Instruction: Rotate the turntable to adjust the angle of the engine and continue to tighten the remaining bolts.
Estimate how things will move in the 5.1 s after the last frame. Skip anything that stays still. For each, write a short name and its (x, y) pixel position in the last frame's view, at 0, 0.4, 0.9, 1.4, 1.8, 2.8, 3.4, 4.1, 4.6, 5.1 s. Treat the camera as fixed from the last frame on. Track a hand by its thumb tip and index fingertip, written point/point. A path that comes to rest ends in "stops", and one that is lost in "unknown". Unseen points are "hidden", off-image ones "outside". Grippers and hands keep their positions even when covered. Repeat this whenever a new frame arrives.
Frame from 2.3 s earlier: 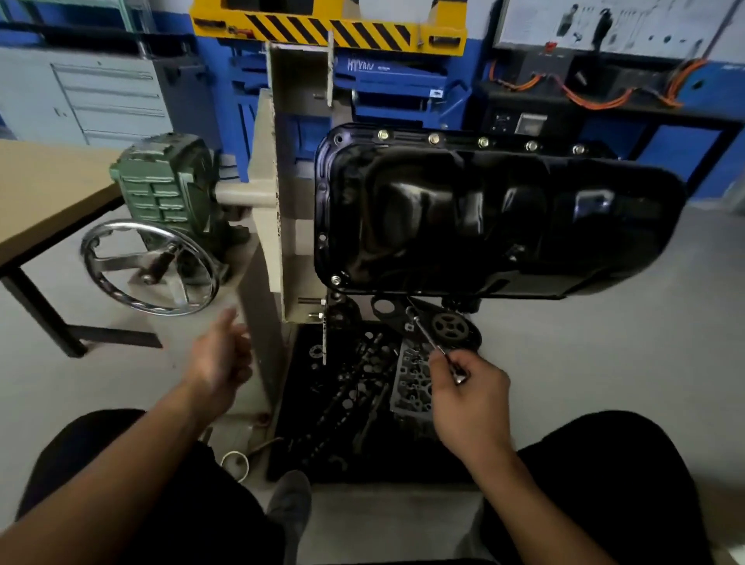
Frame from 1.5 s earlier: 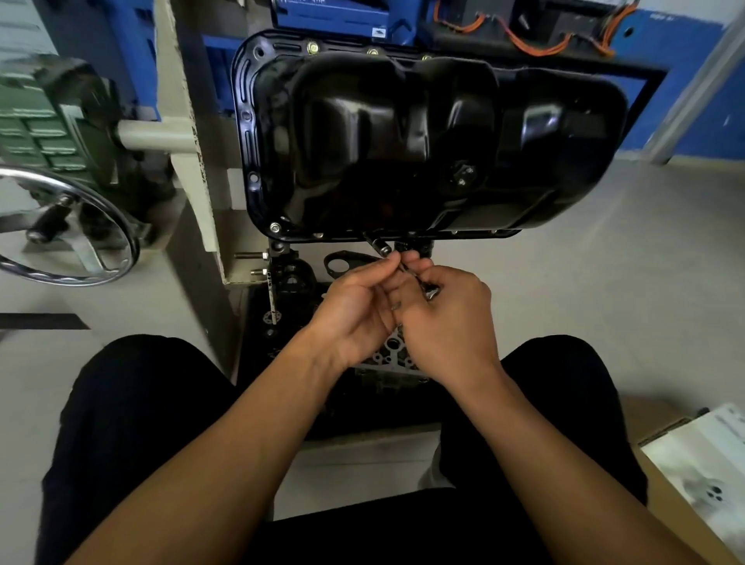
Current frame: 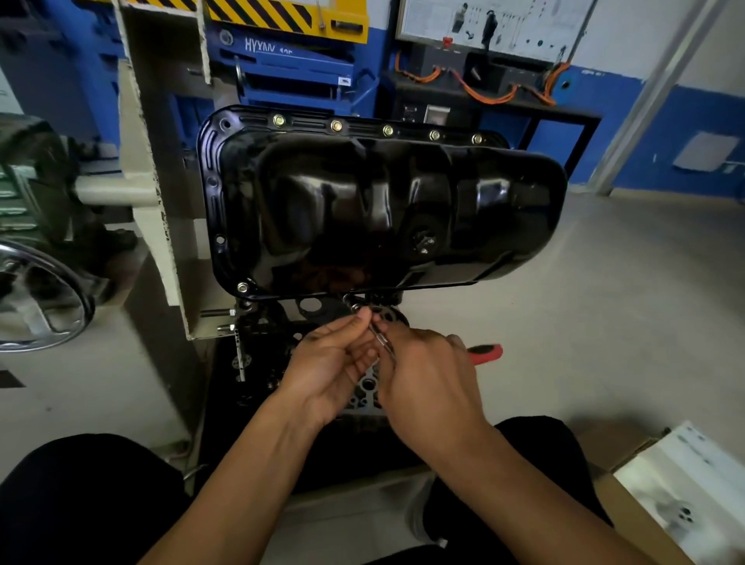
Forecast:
ratchet wrench with red handle and socket extension: (388, 348) (376, 400) (386, 355) (368, 359) (330, 420) (352, 378) (356, 387) (360, 380) (332, 421) (326, 435)
left hand: (373, 314)/(383, 317) (376, 313)/(389, 332) (368, 313)/(382, 317) (368, 315)/(372, 321) (357, 323)/(367, 332) (353, 322)/(359, 334) (355, 331)/(362, 338) (354, 325)/(363, 334) (352, 328)/(367, 331) (354, 322)/(365, 329)
right hand: (383, 351)/(377, 334) (366, 334)/(374, 342) (359, 344)/(344, 343) (358, 371)/(352, 354) (329, 358)/(330, 358) (345, 380)/(333, 372) (349, 384)/(340, 382) (353, 379)/(341, 382) (326, 365)/(331, 360) (330, 370)/(328, 366)

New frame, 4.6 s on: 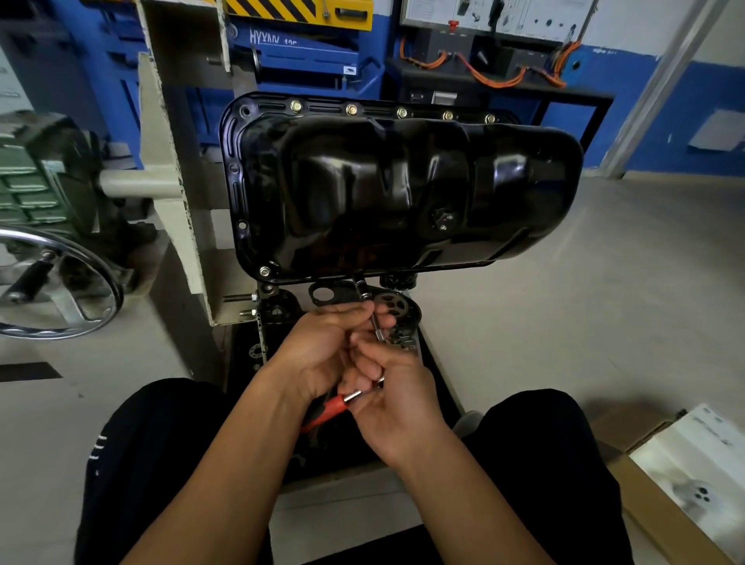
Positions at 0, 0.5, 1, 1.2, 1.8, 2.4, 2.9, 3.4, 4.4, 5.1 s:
ratchet wrench with red handle and socket extension: (356, 395) (351, 408) (395, 367) (392, 374) (406, 367) (367, 376) (399, 358) (387, 378) (384, 360) (383, 353)
left hand: (371, 307)/(386, 311) (374, 301)/(385, 309) (382, 299)/(384, 306) (381, 298)/(381, 305) (388, 293)/(387, 303) (375, 295)/(386, 297) (381, 300)/(389, 303) (389, 304)/(400, 306) (379, 300)/(386, 309) (377, 300)/(385, 309)
right hand: (349, 342)/(354, 337) (352, 347)/(351, 343) (365, 355)/(385, 335) (365, 380)/(381, 383) (383, 362)/(385, 379) (375, 365)/(363, 342) (394, 371)/(390, 341) (398, 342)/(377, 360) (373, 366)/(376, 357) (357, 359)/(350, 364)

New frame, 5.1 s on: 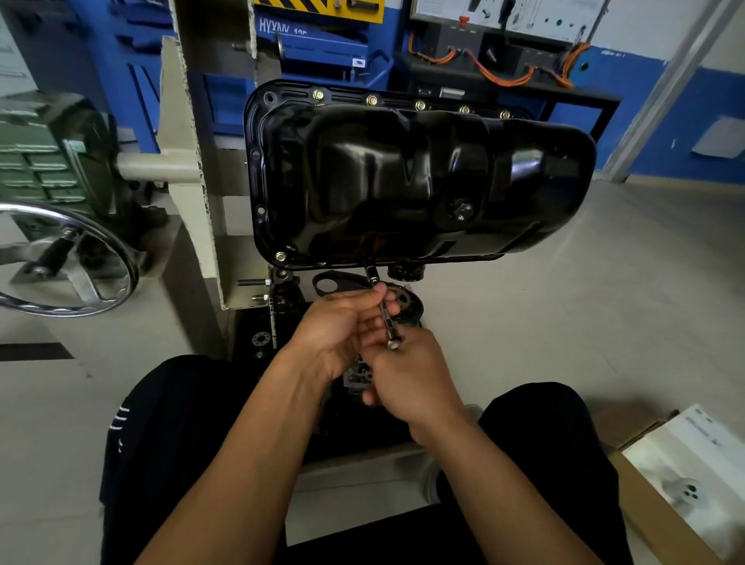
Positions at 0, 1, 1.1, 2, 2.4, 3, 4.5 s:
ratchet wrench with red handle and socket extension: (393, 340) (400, 323) (399, 320) (359, 371) (398, 313) (397, 313) (481, 336)
left hand: (389, 289)/(397, 298) (399, 274)/(401, 293) (392, 277)/(402, 291) (388, 280)/(398, 288) (395, 274)/(406, 287) (399, 276)/(400, 292) (380, 278)/(394, 285)
right hand: (369, 345)/(362, 349) (386, 332)/(386, 342) (362, 331)/(361, 332) (355, 316)/(366, 319) (394, 336)/(393, 333) (397, 348)/(400, 331) (373, 315)/(374, 295)

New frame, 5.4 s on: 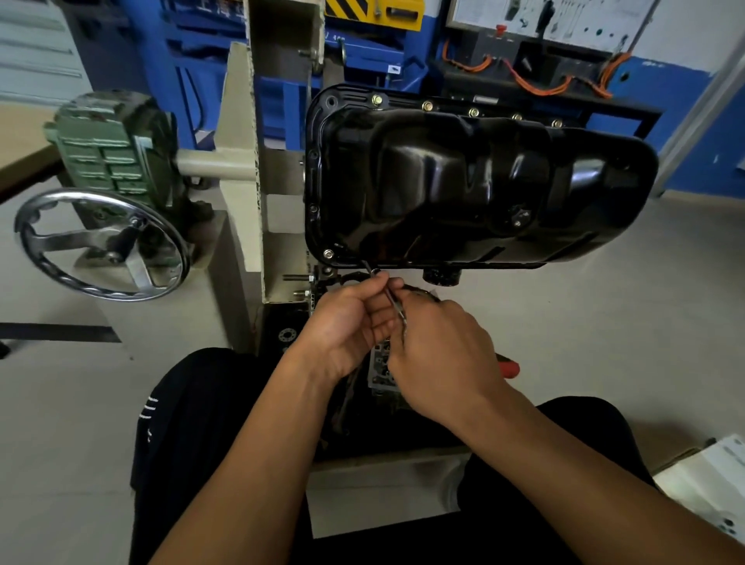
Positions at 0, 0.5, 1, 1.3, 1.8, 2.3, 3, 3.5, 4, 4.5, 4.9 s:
ratchet wrench with red handle and socket extension: (400, 316) (493, 307) (405, 309) (400, 311) (493, 317) (498, 299) (494, 307) (408, 378) (391, 347) (424, 382) (492, 317)
right hand: (393, 321)/(393, 306) (391, 312)/(382, 282) (389, 320)/(387, 326) (381, 313)/(383, 327) (397, 329)/(391, 323) (405, 321)/(401, 302) (400, 324)/(404, 322) (369, 308)/(373, 310) (365, 293)/(378, 283) (374, 312)/(367, 314) (406, 329)/(395, 292)

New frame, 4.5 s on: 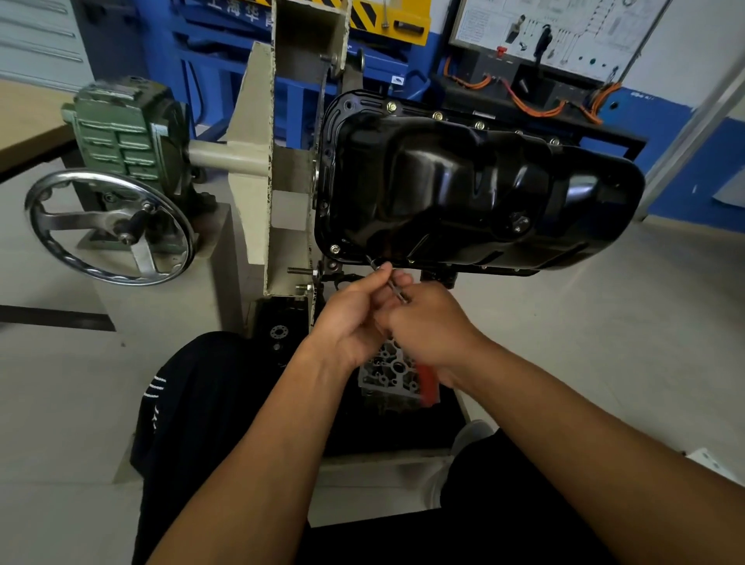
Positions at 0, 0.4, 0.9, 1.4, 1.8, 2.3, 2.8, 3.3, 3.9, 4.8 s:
ratchet wrench with red handle and socket extension: (425, 373) (491, 315) (406, 369) (393, 351) (495, 311) (389, 343) (489, 300) (388, 283) (413, 369) (348, 307)
left hand: (396, 268)/(406, 277) (401, 277)/(408, 284) (392, 272)/(405, 281) (389, 271)/(406, 280) (399, 277)/(405, 286) (395, 276)/(415, 286) (405, 274)/(400, 286) (383, 267)/(386, 281) (382, 273)/(393, 283) (342, 279)/(353, 300)
right hand: (381, 304)/(375, 305) (410, 323)/(400, 288) (375, 306)/(380, 300) (367, 300)/(377, 296) (407, 322)/(413, 314) (369, 293)/(388, 289) (394, 317)/(393, 306) (387, 312)/(391, 316) (365, 304)/(357, 309) (317, 297)/(312, 298)

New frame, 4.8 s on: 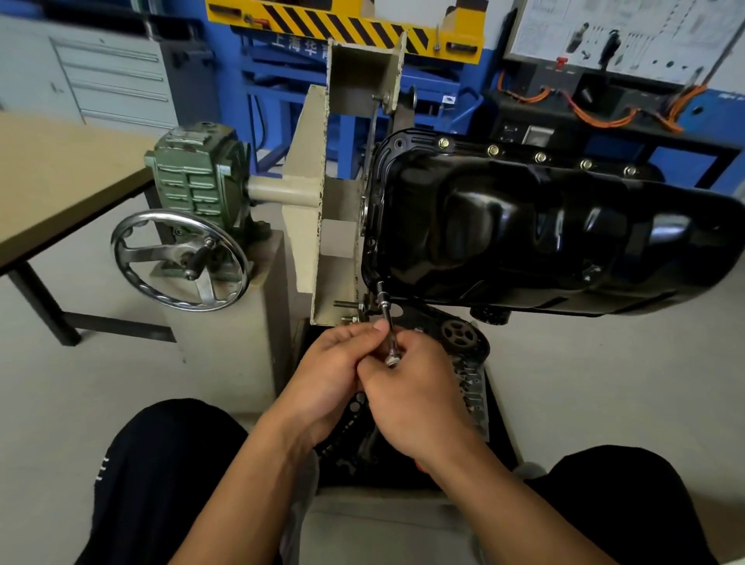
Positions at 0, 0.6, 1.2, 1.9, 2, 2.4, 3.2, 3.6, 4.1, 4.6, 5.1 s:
ratchet wrench with red handle and socket extension: (393, 353) (412, 347) (407, 417) (381, 395) (406, 351) (400, 414) (378, 421) (404, 330) (395, 400) (399, 351) (406, 334)
left hand: (388, 323)/(399, 344) (404, 317)/(416, 322) (393, 310)/(406, 321) (394, 307)/(416, 318) (396, 309)/(409, 320) (397, 303)/(415, 317) (395, 314)/(415, 317) (410, 305)/(408, 322) (406, 317)/(425, 324) (402, 304)/(406, 319) (406, 310)/(411, 322)
right hand: (362, 343)/(357, 343) (398, 369)/(396, 363) (359, 354)/(367, 354) (360, 333)/(378, 327) (373, 361)/(371, 359) (368, 351)/(367, 347) (356, 366)/(358, 363) (405, 359)/(419, 356) (378, 345)/(384, 333) (377, 366)/(370, 369) (404, 362)/(415, 366)

